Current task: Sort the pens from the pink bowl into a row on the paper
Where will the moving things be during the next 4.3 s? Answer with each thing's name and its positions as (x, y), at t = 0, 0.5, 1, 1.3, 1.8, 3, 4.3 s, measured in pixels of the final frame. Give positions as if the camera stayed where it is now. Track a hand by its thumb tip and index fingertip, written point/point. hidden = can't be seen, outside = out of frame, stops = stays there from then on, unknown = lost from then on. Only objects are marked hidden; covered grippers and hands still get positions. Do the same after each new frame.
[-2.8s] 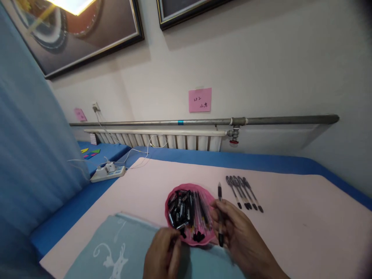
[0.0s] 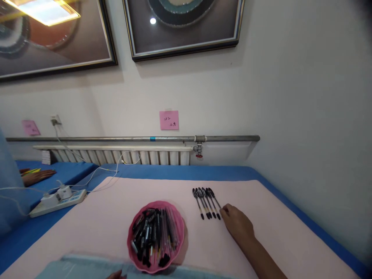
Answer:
right hand: (224, 209)/(222, 215) (224, 208)/(220, 212) (195, 221)/(188, 220) (194, 227)/(188, 230) (184, 236)/(177, 239) (187, 237)/(178, 240) (161, 263)/(162, 270)

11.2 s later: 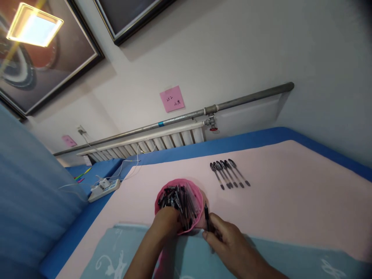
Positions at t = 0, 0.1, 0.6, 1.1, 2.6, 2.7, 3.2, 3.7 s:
left hand: (178, 226)/(182, 231) (178, 224)/(180, 230) (193, 240)/(189, 238) (196, 244)/(194, 242) (195, 230)/(198, 244) (196, 234)/(194, 239) (195, 232)/(195, 249) (202, 241)/(201, 256)
right hand: (205, 231)/(210, 237) (205, 231)/(210, 236) (206, 217)/(207, 223) (204, 221)/(206, 227) (203, 217)/(205, 225) (204, 217)/(205, 225) (203, 218)/(205, 227) (204, 215)/(210, 231)

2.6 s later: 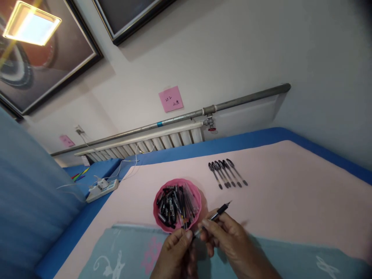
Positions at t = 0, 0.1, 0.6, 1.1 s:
left hand: (193, 229)/(196, 243) (194, 234)/(193, 238) (194, 231)/(193, 248) (201, 240)/(199, 256)

